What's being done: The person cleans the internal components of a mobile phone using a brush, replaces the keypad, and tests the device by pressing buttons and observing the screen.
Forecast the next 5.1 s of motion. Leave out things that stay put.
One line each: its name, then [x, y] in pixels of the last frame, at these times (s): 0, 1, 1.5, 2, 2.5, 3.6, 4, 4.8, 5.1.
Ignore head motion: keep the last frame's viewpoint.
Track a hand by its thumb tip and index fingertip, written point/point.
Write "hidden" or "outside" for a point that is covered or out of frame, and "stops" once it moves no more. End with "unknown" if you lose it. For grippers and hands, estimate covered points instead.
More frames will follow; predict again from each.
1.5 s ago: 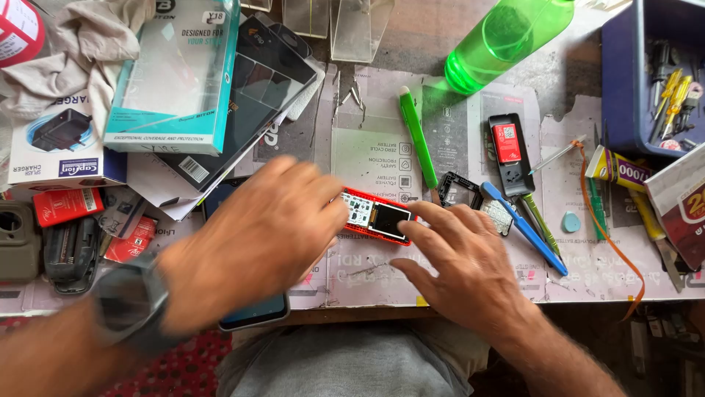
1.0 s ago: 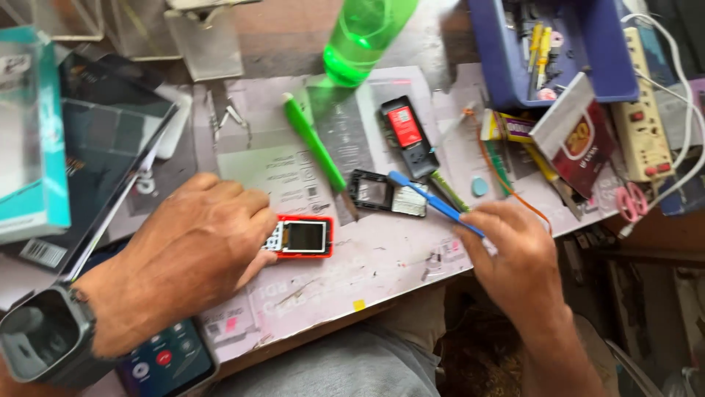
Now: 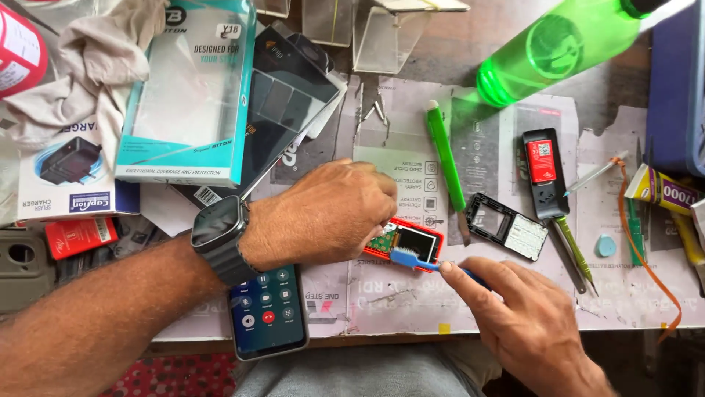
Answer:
blue toothbrush: [443, 269] [418, 267] [410, 264] [408, 262] [409, 265] [412, 258] [414, 258] [414, 258] [408, 270]
left hand: [378, 228]/[377, 223] [371, 241]/[360, 221] [368, 246]/[357, 223] [364, 240]/[355, 221] [364, 240]/[355, 223] [364, 236]/[355, 220] [366, 238]/[357, 221] [367, 239]/[353, 217] [363, 233]/[356, 215]
right hand: [474, 298]/[450, 268] [443, 295]/[422, 265] [435, 291]/[417, 265] [440, 295]/[416, 265] [441, 297]/[418, 265] [446, 286]/[422, 253] [450, 290]/[423, 255] [444, 289]/[419, 261] [442, 298]/[415, 264]

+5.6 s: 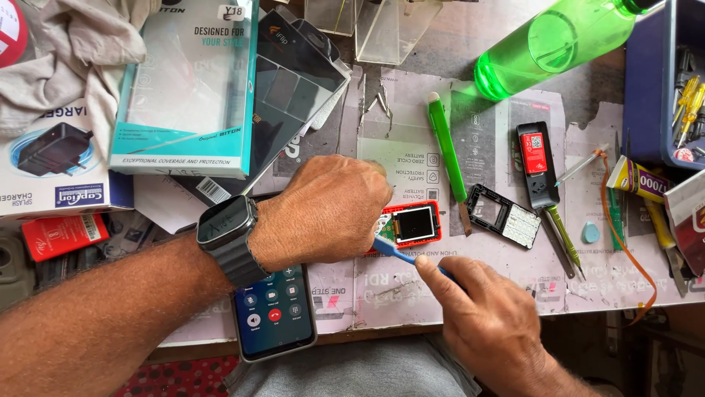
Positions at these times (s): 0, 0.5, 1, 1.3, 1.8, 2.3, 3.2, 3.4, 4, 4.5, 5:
blue toothbrush: [420, 262] [427, 250] [426, 254] [423, 259] [422, 260] [423, 251] [487, 282] [483, 282] [497, 263] stops
right hand: [450, 285]/[425, 253] [453, 282]/[430, 247] [455, 286]/[429, 254] [457, 294]/[427, 259] [450, 288]/[422, 258] [457, 286]/[428, 249] [507, 301]/[503, 275] [506, 295]/[500, 274] [546, 242]/[554, 221] [578, 262]/[585, 248] [574, 241]/[573, 212]

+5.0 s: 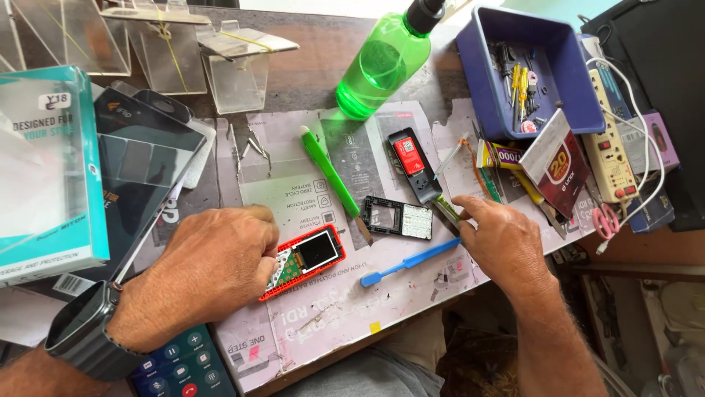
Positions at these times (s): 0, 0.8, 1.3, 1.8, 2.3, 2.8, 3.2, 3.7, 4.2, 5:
blue toothbrush: [413, 261] [413, 261] [413, 261] [413, 261] [437, 250] [406, 240] [410, 245] [416, 252] [423, 261] [423, 261]
green utility knife: [332, 175] [332, 175] [339, 158] [414, 288] [431, 261] [382, 233] [387, 227] [480, 240] [405, 315] [396, 260]
black phone front cover with keypad: [398, 218] [398, 218] [398, 218] [398, 218] [398, 218] [381, 212] [386, 196] [400, 201] stops
right hand: [465, 223]/[458, 199] [409, 220]/[410, 199] [356, 203]/[353, 167] [426, 285]/[420, 268] [438, 266]/[434, 242] [387, 242]/[383, 211] [394, 226]/[388, 201] [413, 244]/[390, 233] [348, 312]/[334, 284] [365, 252]/[337, 242]

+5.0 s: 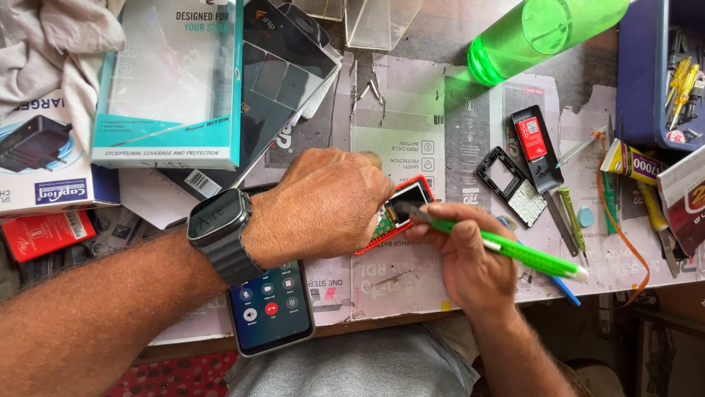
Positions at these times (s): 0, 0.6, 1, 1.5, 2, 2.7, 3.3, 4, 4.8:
blue toothbrush: [560, 285] [560, 285] [560, 285] [560, 285] [560, 285] [574, 251] [404, 243] [389, 235] [380, 227]
green utility knife: [501, 246] [508, 274] [496, 293] [488, 296] [568, 278] [468, 192] stops
left hand: [369, 217]/[371, 204] [368, 217]/[365, 203] [364, 214]/[360, 202] [365, 216]/[361, 203] [363, 217]/[363, 207] [368, 215]/[365, 205] [368, 220]/[363, 202] [362, 227]/[354, 210] [367, 229]/[357, 207]
right hand: [469, 228]/[437, 210] [429, 250]/[432, 237] [419, 252]/[429, 241] [414, 257]/[421, 246] [489, 279]/[507, 241] [532, 253]/[540, 246] [430, 272]/[409, 240] [439, 263]/[407, 232] [433, 256]/[407, 232]

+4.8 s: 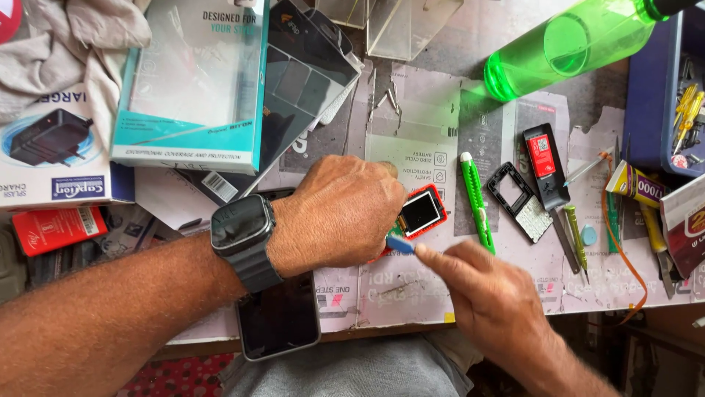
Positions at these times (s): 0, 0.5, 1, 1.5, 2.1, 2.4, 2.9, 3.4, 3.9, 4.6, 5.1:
blue toothbrush: [412, 248] [411, 248] [411, 241] [410, 252] [404, 252] [414, 268] [404, 277] [408, 261] [406, 271] [405, 279] [406, 285]
right hand: [442, 269]/[418, 244] [447, 277]/[417, 248] [442, 267]/[413, 244] [442, 276]/[412, 250] [417, 300]/[411, 255] [411, 293]/[408, 250] [401, 302]/[396, 262] [403, 295]/[399, 255] [402, 303]/[399, 261] [405, 307]/[401, 268] [408, 311]/[402, 271]

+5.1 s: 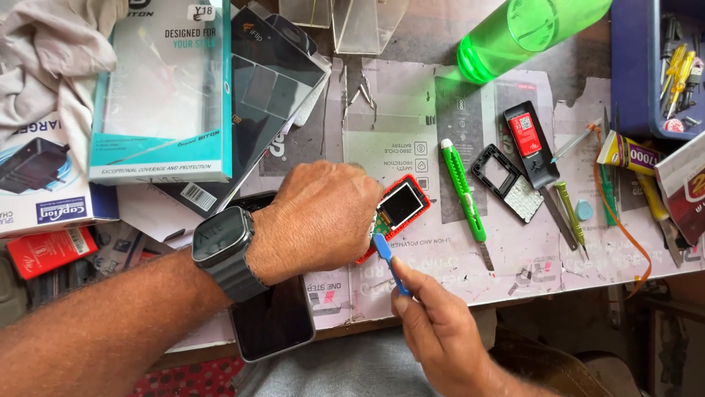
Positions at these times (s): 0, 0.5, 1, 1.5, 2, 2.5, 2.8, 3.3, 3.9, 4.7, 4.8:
blue toothbrush: [397, 276] [397, 276] [401, 268] [399, 272] [402, 258] [396, 269] [396, 270] [399, 273] [400, 275] [399, 277] [404, 266]

